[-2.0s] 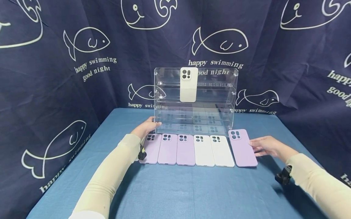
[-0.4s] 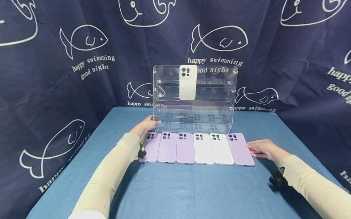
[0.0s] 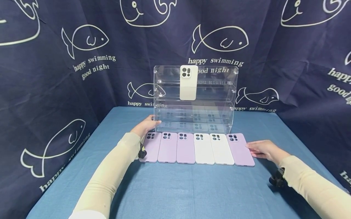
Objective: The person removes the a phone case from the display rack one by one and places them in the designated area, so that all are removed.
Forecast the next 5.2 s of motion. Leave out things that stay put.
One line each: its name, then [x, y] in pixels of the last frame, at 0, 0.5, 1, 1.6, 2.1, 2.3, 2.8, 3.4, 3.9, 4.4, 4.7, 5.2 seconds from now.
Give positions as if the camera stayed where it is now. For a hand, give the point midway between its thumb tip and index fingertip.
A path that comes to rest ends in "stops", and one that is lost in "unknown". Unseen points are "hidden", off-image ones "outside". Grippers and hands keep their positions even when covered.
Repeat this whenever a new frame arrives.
right hand: [251, 146] [249, 147] [251, 143] [252, 138] [253, 133] [252, 131] [250, 124] [246, 109] [238, 98] [226, 87] [218, 81] [209, 75]

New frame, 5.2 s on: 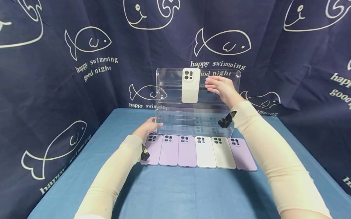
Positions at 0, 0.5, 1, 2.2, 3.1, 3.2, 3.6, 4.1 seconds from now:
white phone case: [190, 86] [190, 86] [190, 86] [192, 83] [193, 79] [194, 77] [199, 68] [204, 74]
right hand: [212, 78] [206, 76] [202, 82] [201, 83] [203, 78] [204, 77] [208, 69] [214, 74]

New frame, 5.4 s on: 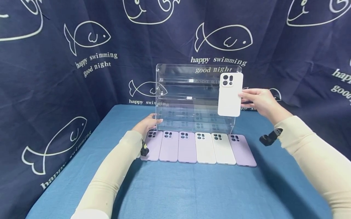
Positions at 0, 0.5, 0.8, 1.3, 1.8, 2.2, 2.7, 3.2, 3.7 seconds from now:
white phone case: [230, 94] [244, 105] [252, 112] [258, 127] [262, 143] [262, 149] [261, 151] stops
right hand: [242, 93] [256, 103] [264, 112] [269, 125] [271, 141] [271, 147] [272, 151] [271, 152] [272, 146]

